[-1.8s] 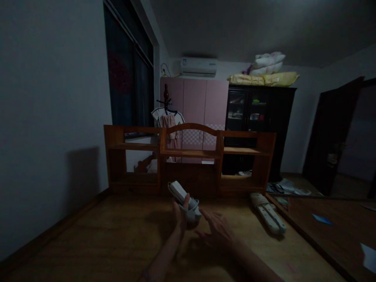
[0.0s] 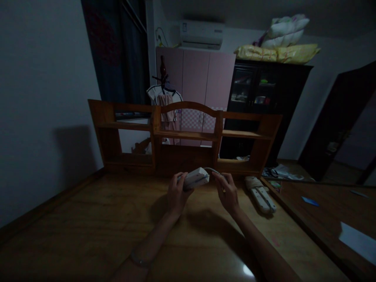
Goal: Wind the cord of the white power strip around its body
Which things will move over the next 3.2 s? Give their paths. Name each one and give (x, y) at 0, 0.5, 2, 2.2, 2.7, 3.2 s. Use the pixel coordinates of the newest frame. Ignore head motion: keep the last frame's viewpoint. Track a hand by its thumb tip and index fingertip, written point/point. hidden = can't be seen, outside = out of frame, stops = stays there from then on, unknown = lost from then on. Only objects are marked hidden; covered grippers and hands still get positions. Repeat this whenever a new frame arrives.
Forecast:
right hand: (218, 182)/(214, 174) (213, 185)/(210, 182) (214, 182)/(212, 189) (213, 184)/(212, 189) (212, 185)/(213, 189) (210, 187)/(213, 189)

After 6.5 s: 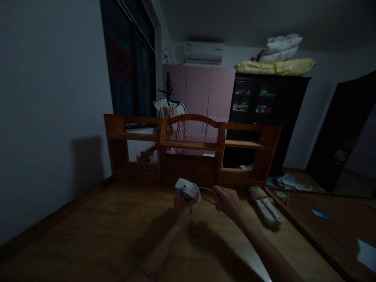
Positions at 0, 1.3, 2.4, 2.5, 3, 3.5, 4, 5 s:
white power strip with cord: (188, 190) (225, 185) (214, 191) (215, 191) (216, 192) (219, 190) (216, 192) (214, 193)
left hand: (197, 194)/(187, 184) (211, 207)/(207, 190) (214, 219)/(207, 189) (215, 220)/(206, 188) (214, 220)/(205, 187) (210, 209)/(208, 188) (209, 207)/(201, 185) (211, 207)/(201, 189)
right hand: (214, 191)/(212, 194) (223, 192)/(218, 190) (216, 199)/(212, 192) (217, 200)/(213, 192) (218, 200)/(214, 202) (217, 201)/(214, 202) (211, 204)/(209, 199) (210, 205)/(208, 210)

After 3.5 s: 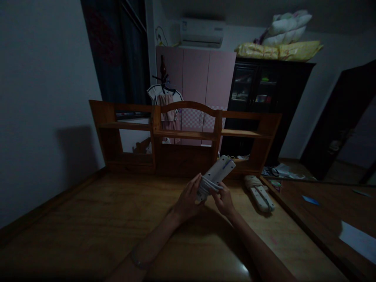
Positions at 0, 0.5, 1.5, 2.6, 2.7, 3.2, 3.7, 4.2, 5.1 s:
white power strip with cord: (214, 179) (211, 181) (208, 182) (205, 179) stops
left hand: (204, 198)/(202, 177) (203, 196)/(195, 174) (205, 196)/(195, 178) (200, 194)/(192, 177) stops
right hand: (211, 189)/(209, 191) (205, 192)/(203, 188) (204, 193)/(203, 198) (205, 191)/(203, 196) (206, 189)/(203, 194) (206, 190)/(204, 193) (207, 188)/(207, 196) stops

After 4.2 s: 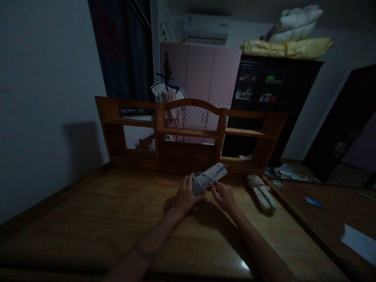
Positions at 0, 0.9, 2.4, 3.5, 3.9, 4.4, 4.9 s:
white power strip with cord: (209, 179) (208, 178) (191, 172) (191, 174) (212, 189) (199, 177) (200, 179)
left hand: (204, 192)/(196, 173) (204, 191)/(195, 173) (186, 176)/(193, 179) (190, 178)/(191, 182) (204, 195)/(201, 191) (190, 177)/(203, 184) (190, 176)/(204, 186)
right hand: (212, 186)/(209, 192) (212, 184)/(208, 192) (198, 196)/(197, 190) (220, 180)/(217, 175) (236, 173)/(235, 170) (235, 177)/(242, 170) (208, 188)/(202, 180)

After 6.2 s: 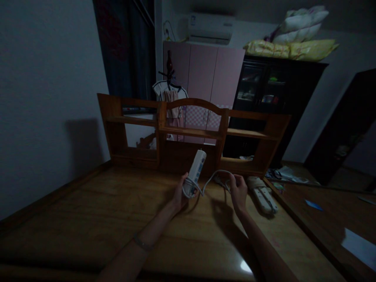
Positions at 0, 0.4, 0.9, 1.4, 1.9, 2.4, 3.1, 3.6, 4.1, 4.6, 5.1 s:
white power strip with cord: (194, 174) (191, 172) (195, 173) (202, 178) (210, 182) (216, 186) (179, 168) (187, 170) (196, 176) (204, 181) (208, 188)
left hand: (187, 175)/(196, 180) (185, 173)/(195, 179) (188, 175)/(197, 180) (197, 181)/(199, 183) (206, 193)/(202, 181) (205, 196)/(202, 179) (184, 173)/(183, 173) (194, 178)/(190, 175) (197, 182)/(191, 177) (201, 186)/(196, 176) (203, 191)/(198, 176)
right hand: (232, 177)/(232, 175) (209, 194)/(203, 182) (210, 187)/(206, 186) (221, 180)/(220, 183) (232, 178)/(230, 183) unknown

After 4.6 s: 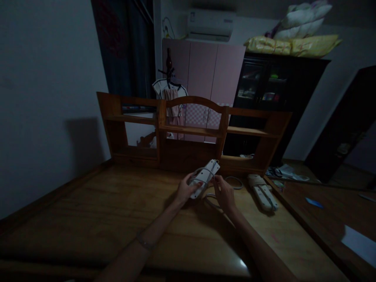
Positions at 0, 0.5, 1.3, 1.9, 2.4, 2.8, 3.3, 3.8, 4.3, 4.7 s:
white power strip with cord: (204, 179) (209, 186) (196, 176) (193, 174) (194, 176) (195, 178) (192, 174) (194, 174) (188, 174) (170, 159)
left hand: (202, 184)/(196, 174) (203, 189)/(199, 174) (196, 182)/(197, 178) (196, 181)/(198, 174) (198, 183)/(197, 175) (197, 183)/(198, 177) (194, 179)/(194, 174) (198, 182)/(196, 172) (190, 173)/(198, 177) (176, 160)/(179, 162)
right hand: (214, 182)/(213, 180) (235, 174)/(233, 171) (223, 178)/(221, 180) (210, 186)/(207, 179) (209, 186)/(204, 187) (208, 186)/(205, 187) (205, 194)/(205, 185) (206, 190)/(208, 186) (205, 189)/(202, 187) (209, 184)/(204, 188)

